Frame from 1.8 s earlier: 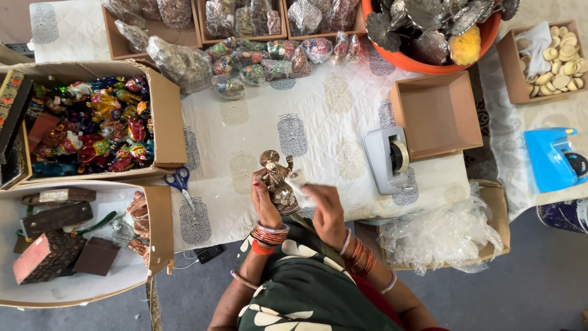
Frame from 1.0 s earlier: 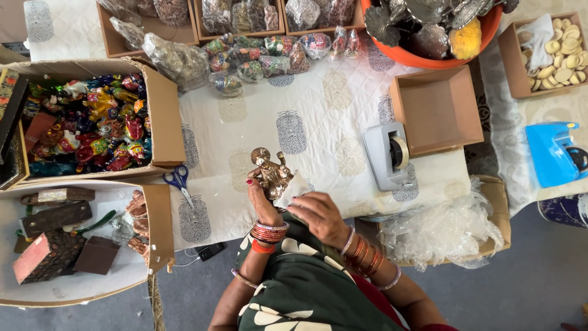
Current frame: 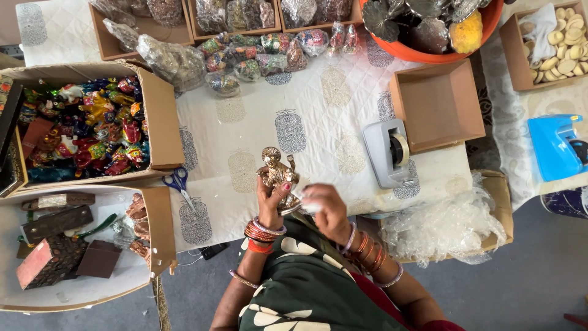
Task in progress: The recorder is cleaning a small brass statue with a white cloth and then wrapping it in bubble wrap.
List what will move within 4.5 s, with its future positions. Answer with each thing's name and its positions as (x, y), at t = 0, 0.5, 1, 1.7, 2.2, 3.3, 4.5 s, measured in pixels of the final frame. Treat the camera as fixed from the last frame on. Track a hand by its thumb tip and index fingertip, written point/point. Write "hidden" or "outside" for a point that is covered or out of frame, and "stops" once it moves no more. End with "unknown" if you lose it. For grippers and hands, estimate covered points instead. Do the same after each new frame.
small brass statue: (279, 180) (280, 181) (286, 185) (286, 187) (273, 179) (278, 177) (267, 169)
white cloth: (309, 202) (309, 194) (314, 190) (308, 204) (287, 199) (293, 178) (283, 180)
left hand: (285, 183)/(274, 163) (276, 177)/(274, 167) (276, 179)/(280, 173) (276, 182)/(278, 170) (254, 178)/(277, 165) (270, 177)/(273, 161) (258, 179)/(263, 158)
right hand: (314, 200)/(305, 198) (314, 195)/(307, 194) (318, 188)/(308, 186) (312, 196)/(302, 188) (296, 217)/(292, 201) (300, 194)/(292, 182) (293, 210)/(283, 190)

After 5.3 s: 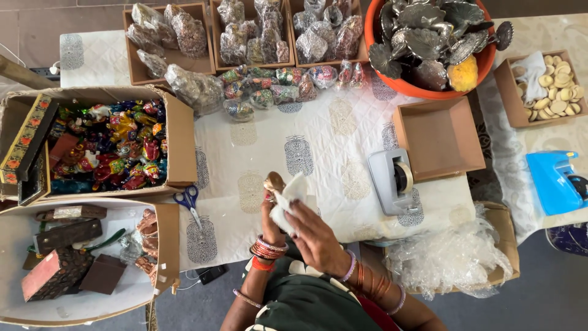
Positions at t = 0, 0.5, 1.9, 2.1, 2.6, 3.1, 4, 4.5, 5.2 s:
small brass statue: (274, 187) (276, 188) (296, 199) (295, 192) (293, 192) (291, 193) (281, 184) (283, 186) (278, 181)
white cloth: (288, 201) (290, 204) (312, 206) (307, 221) (313, 191) (311, 187) (296, 196) (292, 185) (285, 191)
left hand: (265, 200)/(272, 180) (265, 200)/(271, 179) (276, 185)/(291, 179) (293, 188)/(290, 177) (287, 186)/(278, 179) (283, 185)/(275, 183) (279, 185)/(281, 185) (270, 186)/(286, 174) (261, 183)/(283, 175)
right hand: (298, 229)/(291, 206) (301, 234)/(293, 214) (313, 203)/(308, 199) (316, 199)/(311, 197) (317, 195)/(309, 194) (315, 194)/(309, 192) (302, 218)/(298, 209) (290, 218)/(284, 183) (289, 237)/(286, 195)

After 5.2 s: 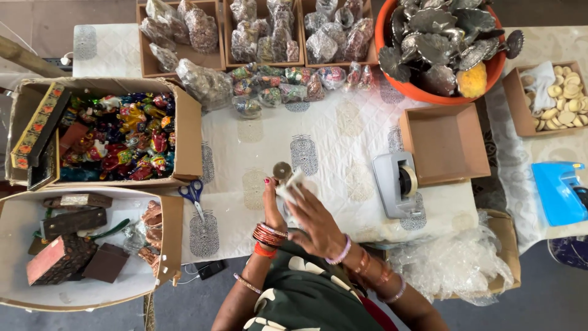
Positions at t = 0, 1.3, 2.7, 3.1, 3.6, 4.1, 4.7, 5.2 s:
small brass statue: (282, 181) (290, 195) (299, 200) (296, 196) (295, 196) (292, 196) (292, 202) (293, 203)
white cloth: (290, 189) (306, 191) (312, 192) (311, 191) (318, 194) (311, 195) (297, 193) (305, 196)
left hand: (266, 183)/(288, 175) (268, 186)/(278, 182) (287, 182)/(293, 182) (283, 180)/(286, 177) (306, 190)/(287, 172) (300, 192)/(283, 171) (282, 182)/(284, 172) (286, 183)/(286, 173)
right hand: (293, 235)/(291, 194) (311, 197)/(307, 188) (314, 195)/(309, 193) (311, 193)/(307, 190) (310, 193)/(311, 189) (308, 195)/(304, 189) (305, 199)/(302, 191) (304, 200)/(301, 188)

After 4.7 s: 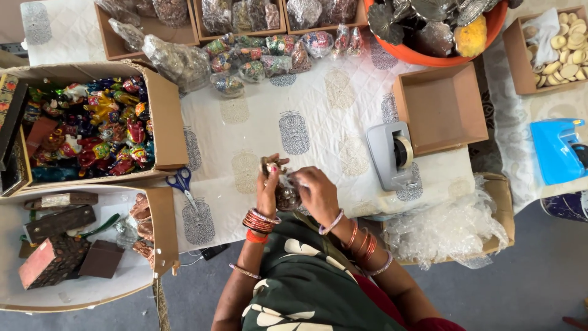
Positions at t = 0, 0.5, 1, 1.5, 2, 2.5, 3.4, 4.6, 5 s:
white cloth: (288, 177) (297, 180) (297, 186) (296, 194) (291, 196) (293, 193) (294, 200) (294, 196) (294, 186)
left hand: (271, 167)/(273, 154) (275, 167)/(276, 156) (274, 168)/(285, 155) (268, 166)/(286, 156) (258, 162)/(277, 153) (267, 164)/(286, 155) (261, 160)/(279, 149) (260, 161)/(280, 152) (264, 162)/(283, 155)
right hand: (297, 182)/(292, 175) (296, 184)/(291, 172) (294, 190)/(292, 180) (296, 202)/(291, 189) (306, 200)/(292, 194) (303, 193)/(292, 191) (295, 208)/(294, 204) (307, 200)/(298, 199) (301, 195)/(289, 188)

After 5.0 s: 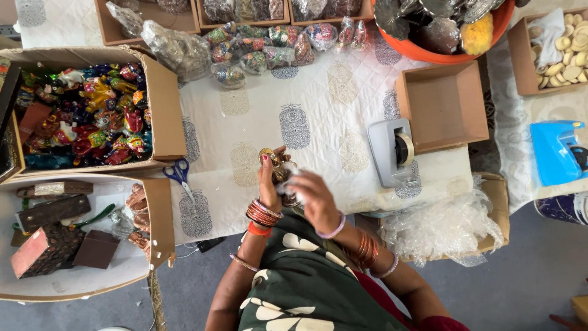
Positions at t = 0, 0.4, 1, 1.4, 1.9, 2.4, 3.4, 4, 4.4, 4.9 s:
white cloth: (294, 181) (301, 185) (286, 193) (307, 178) (288, 181) (306, 178) (290, 179) (302, 184) (296, 189) (304, 182)
left hand: (264, 157)/(283, 149) (265, 156)/(284, 149) (254, 153)/(281, 145) (252, 154)/(278, 151) (252, 154)/(273, 155) (259, 156)/(279, 161) (278, 160)/(265, 149) (293, 163)/(272, 145) (290, 163)/(270, 145) (281, 172)/(276, 142)
right hand: (301, 190)/(289, 183) (310, 194)/(295, 180) (307, 204)/(293, 195) (312, 180)/(304, 176) (305, 185)/(294, 184) (312, 181)/(299, 175) (297, 194)/(291, 186) (304, 181)/(304, 178) (297, 195)/(298, 187) (305, 183)/(304, 182)

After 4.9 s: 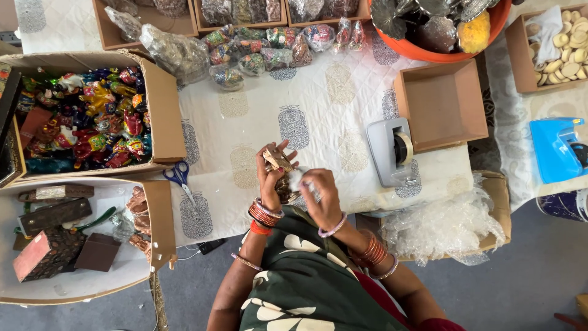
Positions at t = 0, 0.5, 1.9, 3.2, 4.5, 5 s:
small brass statue: (281, 173) (283, 177) (293, 187) (279, 179) (289, 179) (285, 173)
white cloth: (301, 182) (307, 178) (302, 162) (296, 190) (309, 175) (308, 184)
left hand: (279, 172)/(273, 142) (276, 178)/(272, 143) (286, 184)/(287, 150) (273, 175)/(280, 144) (272, 165)/(278, 145) (271, 165)/(275, 145)
right hand: (302, 183)/(301, 181) (308, 176)/(303, 177) (301, 173)/(296, 155) (304, 200)/(289, 190) (313, 179)/(306, 169) (315, 185)/(303, 180)

